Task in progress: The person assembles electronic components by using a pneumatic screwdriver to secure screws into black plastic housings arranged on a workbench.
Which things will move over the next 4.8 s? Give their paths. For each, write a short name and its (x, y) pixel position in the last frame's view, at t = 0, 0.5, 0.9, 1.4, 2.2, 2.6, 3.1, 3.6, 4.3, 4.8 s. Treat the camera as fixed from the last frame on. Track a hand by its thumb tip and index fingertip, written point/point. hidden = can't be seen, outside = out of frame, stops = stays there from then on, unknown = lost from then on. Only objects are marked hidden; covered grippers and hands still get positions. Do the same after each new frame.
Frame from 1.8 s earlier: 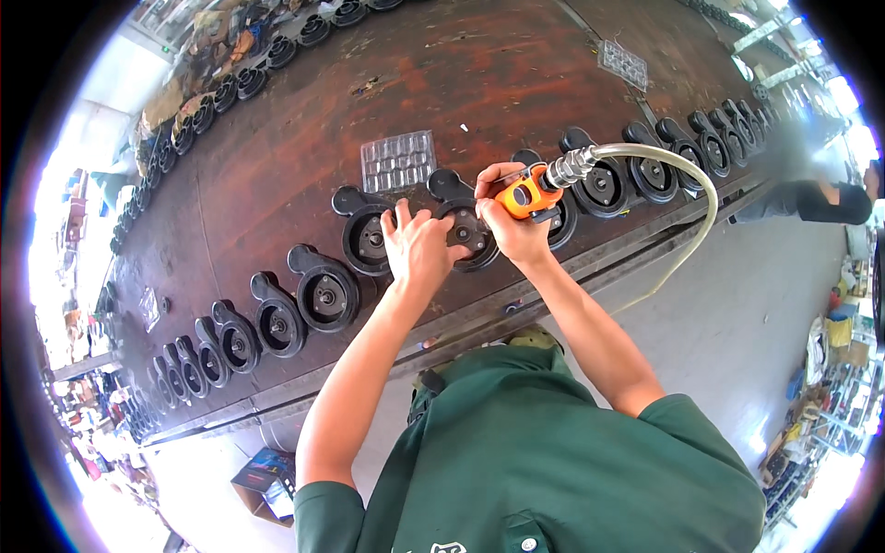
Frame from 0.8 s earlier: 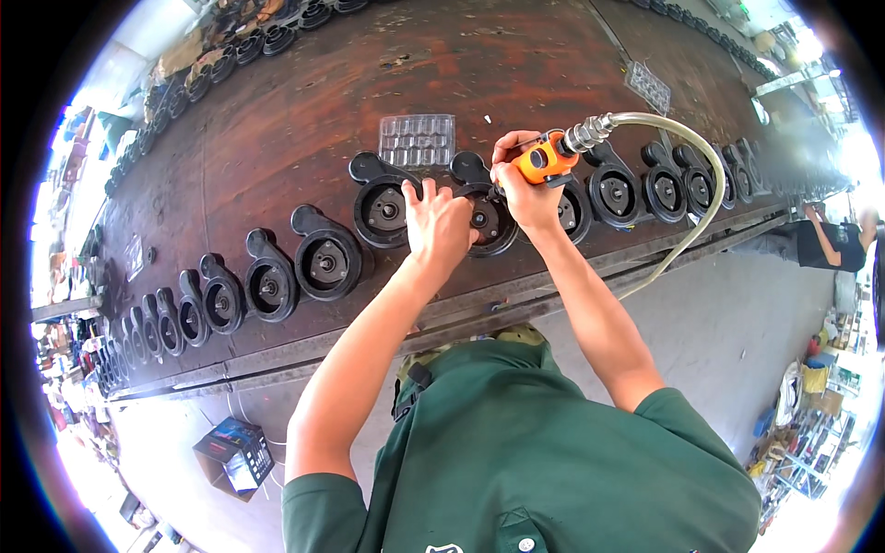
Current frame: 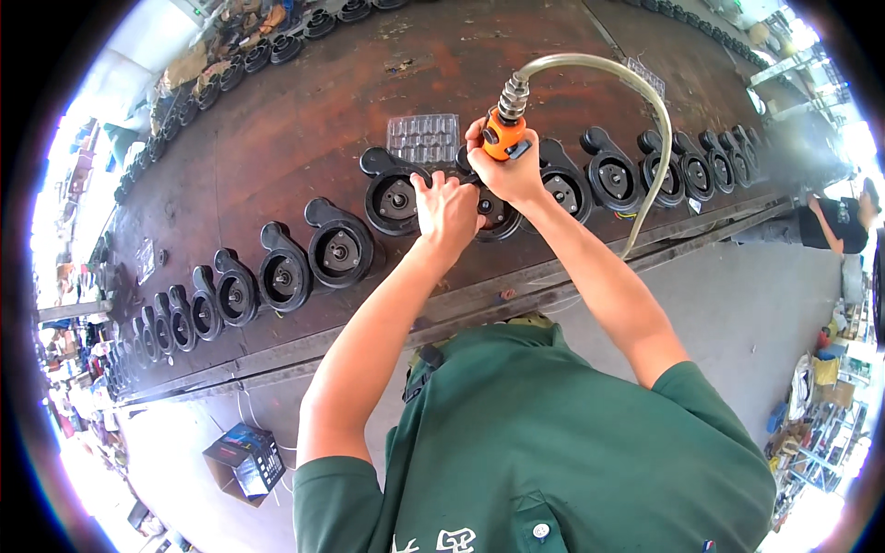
orange pneumatic screwdriver: (503, 133) (527, 133) (516, 132) (512, 133) (554, 168) (555, 169) (558, 171) (556, 173) (555, 180) (519, 162)
left hand: (481, 224)/(470, 200) (478, 223)/(475, 196) (479, 223)/(471, 200) (479, 224)/(474, 201) (480, 223)/(472, 202) (479, 223)/(473, 201) (480, 223)/(474, 200) (480, 222)/(475, 198) (487, 234)/(456, 222) (480, 218)/(461, 208)
right hand: (470, 149)/(471, 141) (489, 144)/(488, 133) (478, 147)/(477, 133) (479, 148)/(478, 136) (508, 180)/(509, 161) (511, 180)/(512, 162) (512, 182)/(515, 165) (510, 183)/(513, 166) (506, 189)/(510, 171) (475, 174)/(476, 156)

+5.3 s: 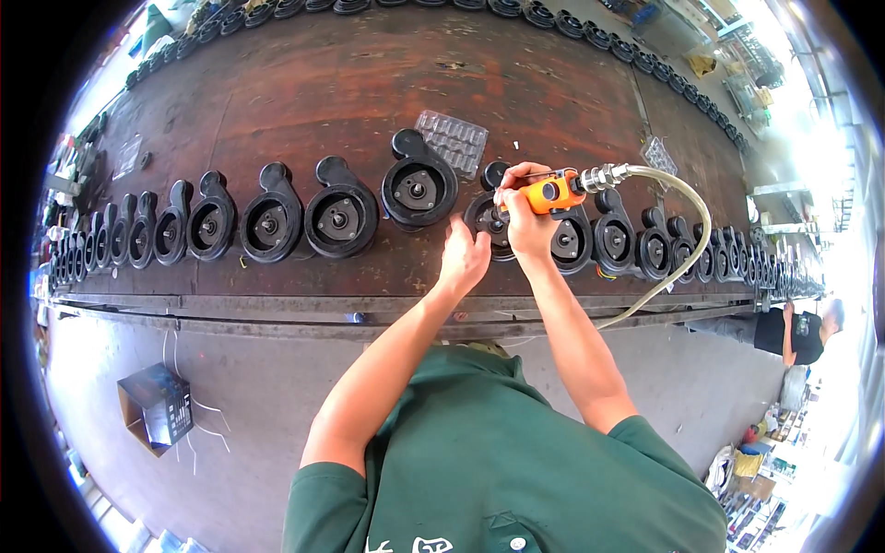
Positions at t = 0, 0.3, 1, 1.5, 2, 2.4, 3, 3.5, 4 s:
orange pneumatic screwdriver: (553, 192) (552, 196) (543, 189) (541, 191) (544, 188) (537, 189) (533, 186) (525, 188) (539, 186)
right hand: (507, 188)/(516, 171) (505, 190)/(516, 173) (496, 189)/(505, 173) (499, 189)/(506, 172) (500, 186)/(508, 168) (493, 189)/(498, 172) (490, 190)/(496, 175) (482, 191)/(489, 179) (493, 187)/(501, 169)

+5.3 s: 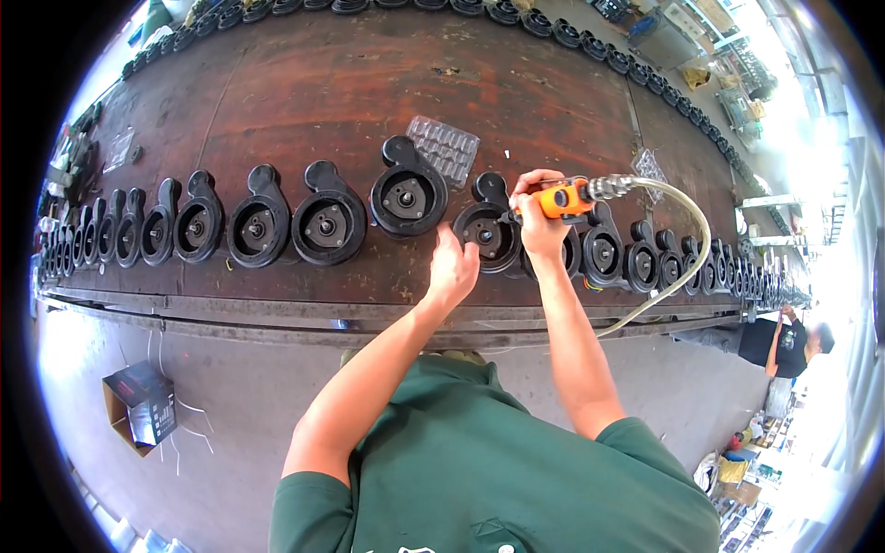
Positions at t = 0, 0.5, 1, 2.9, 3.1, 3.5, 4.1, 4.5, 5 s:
orange pneumatic screwdriver: (564, 199) (565, 189) (572, 234) (628, 315) (649, 334) (664, 312) (655, 269) (636, 264) (630, 251)
left hand: (467, 242)/(450, 221) (467, 243)/(445, 219) (469, 242)/(450, 223) (444, 241)/(436, 242) (476, 243)/(469, 241) (539, 263)/(532, 239) (526, 264)/(541, 230) (526, 264)/(541, 232) (522, 260)/(530, 241)
right hand: (521, 192)/(531, 178) (521, 188)/(532, 169) (529, 229)/(538, 210) (589, 291)/(608, 275) (621, 310)/(641, 299) (636, 290)/(653, 279) (627, 256)/(639, 245) (605, 248)/(620, 239) (598, 233)/(611, 224)

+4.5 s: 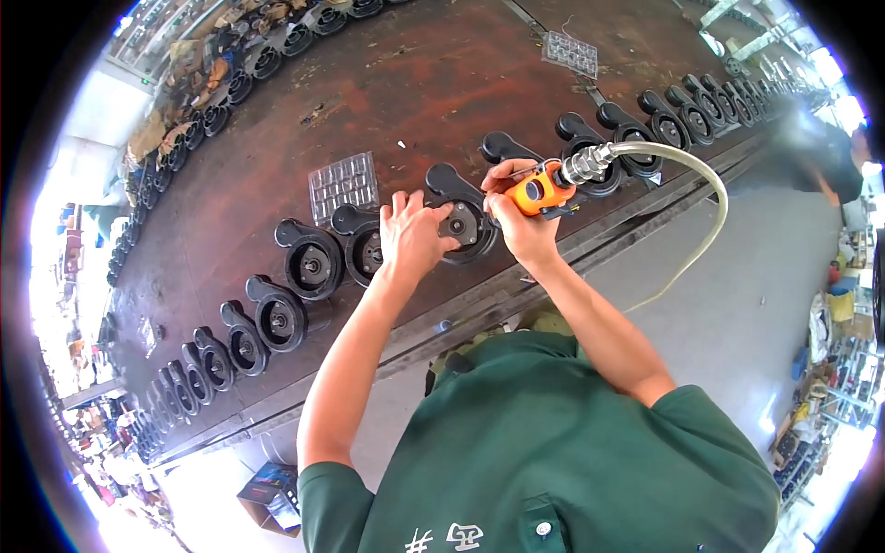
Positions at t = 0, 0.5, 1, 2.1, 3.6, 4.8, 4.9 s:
orange pneumatic screwdriver: (541, 188) (527, 176) (514, 159) (504, 165) (501, 196) (472, 172) (472, 171)
left hand: (451, 247)/(449, 207) (451, 242)/(450, 218) (454, 242)/(452, 216) (455, 236)/(445, 224) (455, 236)/(443, 223) stops
right hand: (490, 196)/(499, 175) (477, 184)/(482, 165) (469, 170)/(474, 152) (461, 184)/(457, 163) (465, 216)/(456, 192) (433, 198)/(425, 179) (431, 198)/(426, 179)

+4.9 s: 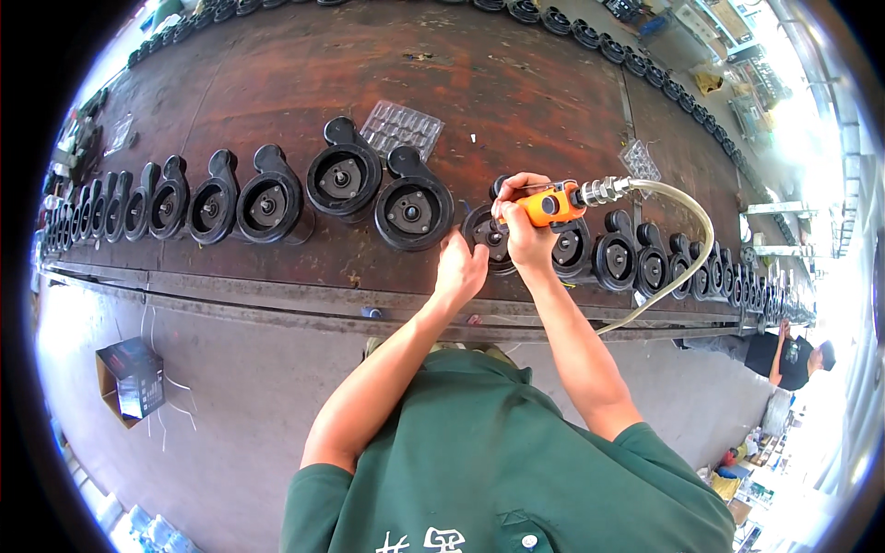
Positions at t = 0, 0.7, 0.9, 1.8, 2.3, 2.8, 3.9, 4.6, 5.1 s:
orange pneumatic screwdriver: (553, 205) (535, 200) (527, 198) (535, 199) (573, 198) (591, 196) (588, 215) (550, 255) (550, 255)
right hand: (504, 200)/(512, 183) (489, 204)/(496, 188) (481, 202)/(489, 186) (490, 198)/(495, 177) (523, 190)/(533, 174) (551, 188)/(561, 175) (539, 206)/(549, 189) (509, 247)/(518, 235) (512, 245)/(521, 230)

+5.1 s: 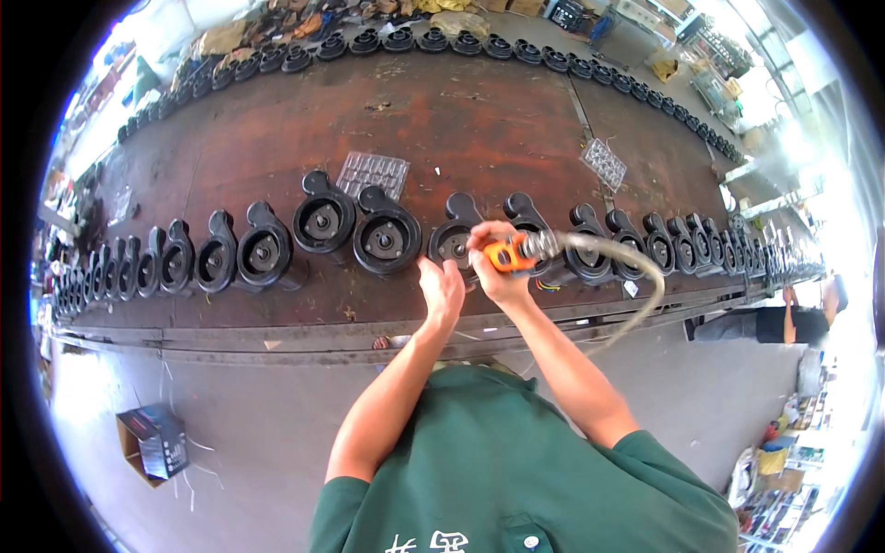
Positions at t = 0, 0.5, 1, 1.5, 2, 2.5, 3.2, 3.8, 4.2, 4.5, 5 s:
orange pneumatic screwdriver: (510, 253) (617, 278) (614, 273) (591, 236) (589, 207) (590, 207) (573, 204) (566, 193) (587, 211) (595, 229) (592, 230)
left hand: (447, 260)/(424, 246) (503, 269)/(496, 244) (508, 260)/(512, 231) (511, 265)/(505, 240) stops
right hand: (475, 251)/(479, 236) (582, 258)/(597, 247) (583, 254)/(600, 244) (558, 226)/(572, 213) (555, 201)/(565, 189) (556, 201)/(565, 190) (540, 203)/(551, 192) (536, 194)/(540, 184) (551, 212)/(557, 197) (559, 228)/(566, 213) (556, 229)/(563, 215)

